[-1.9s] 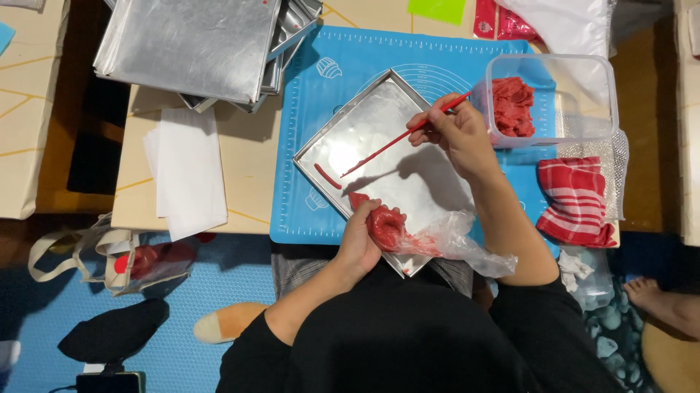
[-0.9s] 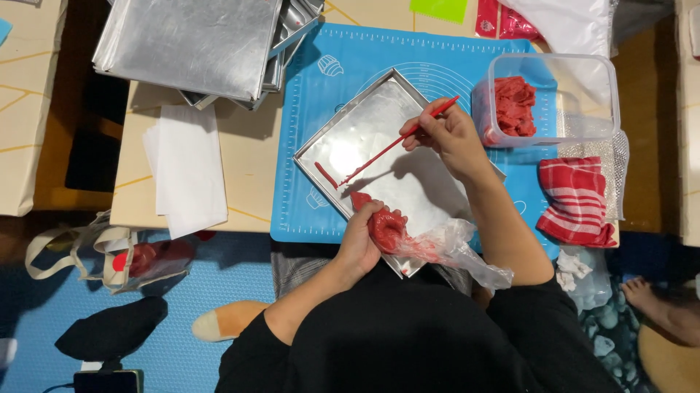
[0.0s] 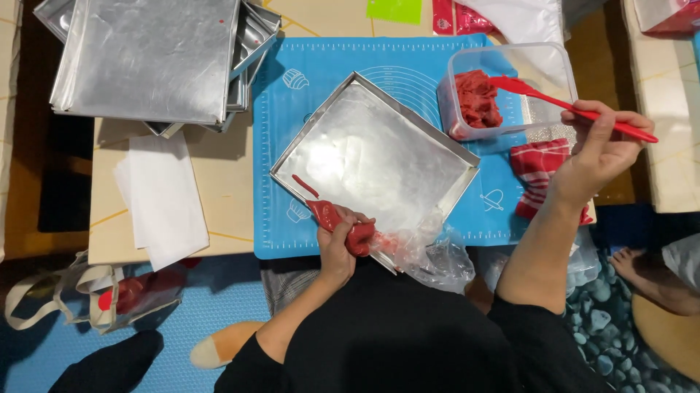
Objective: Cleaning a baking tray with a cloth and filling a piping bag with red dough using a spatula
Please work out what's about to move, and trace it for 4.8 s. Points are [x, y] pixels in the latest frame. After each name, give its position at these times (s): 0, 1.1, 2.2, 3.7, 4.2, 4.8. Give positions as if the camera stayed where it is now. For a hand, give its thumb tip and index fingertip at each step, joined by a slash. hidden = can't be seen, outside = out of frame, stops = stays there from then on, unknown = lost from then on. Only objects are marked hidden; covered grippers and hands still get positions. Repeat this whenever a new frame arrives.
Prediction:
clear piping bag with red dough: [367, 238] [290, 242] stops
red spatula: [571, 108] [556, 86] [561, 99] [452, 134] [530, 119] [583, 80]
left hand: [353, 218]/[347, 220] [282, 205]/[280, 210] [282, 205]/[279, 210] [289, 210]/[296, 204] stops
right hand: [610, 111]/[611, 115] [594, 86]/[592, 91] [592, 89]/[596, 92] [453, 138]/[456, 141] [547, 123]/[546, 119] [599, 71]/[602, 77]

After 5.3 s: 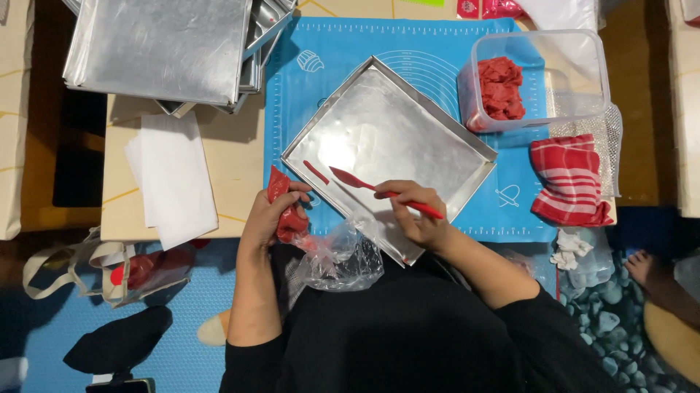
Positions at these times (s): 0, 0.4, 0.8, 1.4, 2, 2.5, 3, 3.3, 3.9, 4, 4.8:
clear piping bag with red dough: [302, 236] [302, 236] [303, 236] [302, 225] [389, 157] [420, 183] [418, 178] [402, 165] [402, 190] [402, 189] [394, 192]
red spatula: [385, 193] [363, 204] [367, 195] [565, 110] [521, 98] stops
left hand: [298, 196]/[306, 190] [300, 197]/[307, 191] [300, 198]/[308, 192] [287, 183]/[293, 181] [356, 113]/[350, 102] [421, 158]/[414, 153] [427, 156]/[411, 149] [396, 132]/[380, 127] [395, 145]/[388, 162] [390, 140]/[386, 159] [354, 146]/[362, 160]
right hand: [388, 198]/[398, 197] [361, 211]/[367, 210] [367, 202]/[372, 201] [569, 120]/[569, 115] [419, 232]/[420, 235] [404, 162]/[424, 166] [427, 149]/[432, 147] [435, 173]/[418, 178] [453, 185]/[435, 205] [459, 188]/[438, 206] [431, 174]/[430, 194]

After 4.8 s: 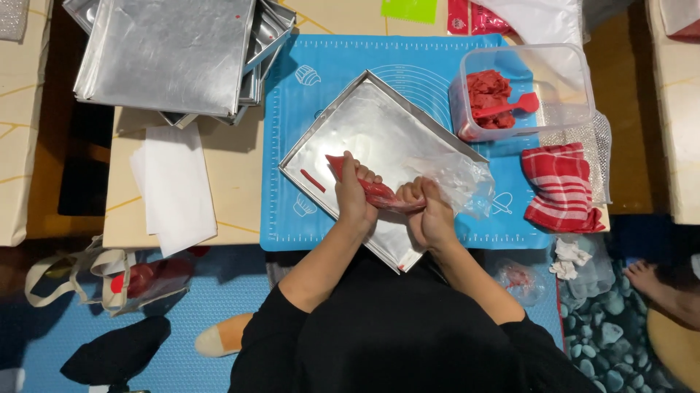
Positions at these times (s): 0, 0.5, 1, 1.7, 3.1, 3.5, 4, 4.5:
left hand: [348, 154]/[357, 167] [334, 151]/[345, 163] [333, 150]/[345, 164] [335, 151]/[344, 165] [343, 157]/[348, 173] [347, 160]/[351, 177] [354, 165]/[355, 181] [359, 169]/[359, 185]
right hand: [423, 181]/[423, 201] [409, 172]/[409, 193] [408, 173]/[407, 193] [407, 173]/[407, 194] [416, 178]/[414, 201] [420, 180]/[417, 202] [427, 182]/[421, 207] [437, 185]/[426, 211]

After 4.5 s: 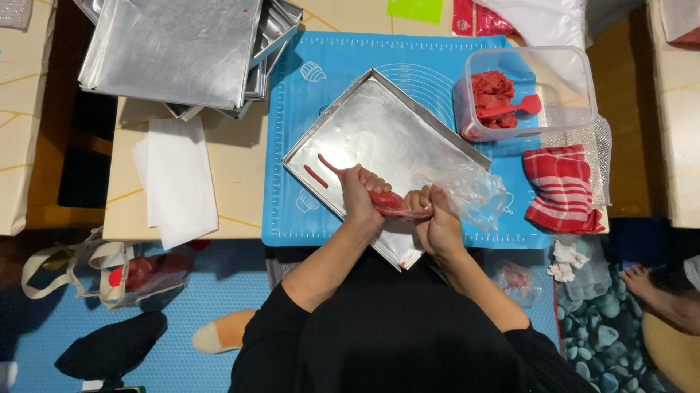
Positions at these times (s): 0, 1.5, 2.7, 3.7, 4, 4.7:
clear piping bag with red dough: [395, 205] [400, 213] [397, 213] [405, 233] [404, 236] [391, 242]
red spatula: [510, 108] [508, 109] [434, 125] [372, 143] [463, 107] [570, 116]
left hand: [362, 166]/[362, 182] [366, 170]/[364, 189] [365, 170]/[363, 188] [384, 185]/[379, 205] [382, 184]/[376, 204] [371, 183]/[365, 208]
right hand: [439, 184]/[428, 209] [520, 119]/[510, 117] [467, 104]/[465, 104] [379, 123]/[379, 126] [491, 85]/[487, 88] [608, 119]/[604, 122]

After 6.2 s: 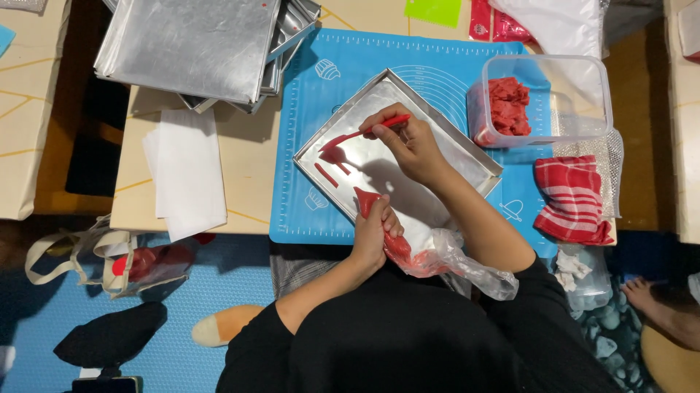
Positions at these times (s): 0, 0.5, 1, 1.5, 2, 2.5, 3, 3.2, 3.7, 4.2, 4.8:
clear piping bag with red dough: [402, 253] [405, 250] [417, 183] [423, 186] [430, 180] [409, 168] [407, 178] [426, 197] [419, 200] [409, 181] [407, 186]
red spatula: [364, 132] [581, 104] [529, 113] stops
left hand: [388, 197]/[381, 218] [390, 192]/[382, 214] [379, 126]/[377, 147] [417, 141]/[410, 157] [450, 180]/[436, 173] [412, 152]/[400, 149] [398, 139]/[387, 138] [430, 173]/[417, 157] [404, 152]/[398, 141] [382, 141]/[392, 153] [374, 130]/[386, 142]
right hand: [374, 127]/[371, 125] [614, 119]/[606, 115] [531, 175]/[542, 168] [404, 197]/[424, 187] [416, 190]/[417, 193] [434, 176]/[433, 170] [418, 207]/[428, 180] [431, 189]/[427, 178] [397, 208]/[414, 187] [402, 189]/[417, 173] [400, 189]/[411, 184]

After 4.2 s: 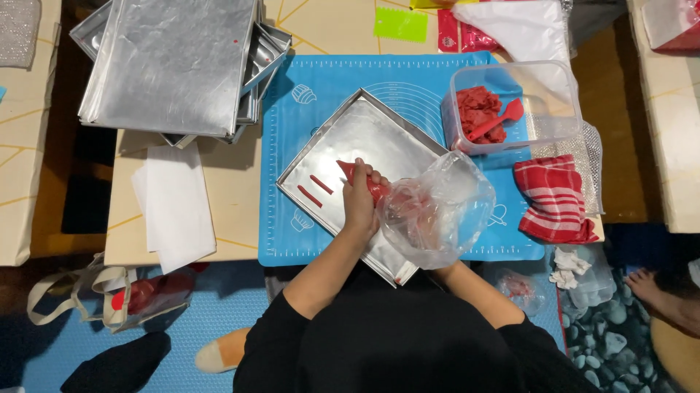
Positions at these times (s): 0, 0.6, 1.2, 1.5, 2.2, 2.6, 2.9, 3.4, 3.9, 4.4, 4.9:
clear piping bag with red dough: [389, 196] [387, 202] [377, 203] [384, 203] [375, 194] [377, 207] [388, 205] [376, 189] [379, 198] [372, 192] [374, 188]
left hand: [360, 160]/[371, 171] [348, 151]/[362, 162] [367, 161]/[354, 159] [384, 165]/[366, 162] [346, 150]/[339, 157] [357, 156]/[354, 159] [391, 183]/[381, 180] [364, 157]/[357, 155] [356, 157]/[358, 167] [351, 158]/[355, 167] [348, 152]/[351, 159]
right hand: [383, 205]/[397, 187] [381, 205]/[393, 199] [385, 206]/[380, 196] [365, 205]/[360, 198] [422, 200]/[389, 176] [367, 216]/[390, 205] [373, 197]/[394, 199] [368, 203]/[381, 198] [411, 176]/[401, 196] [372, 177]/[373, 199] [405, 185]/[394, 198]

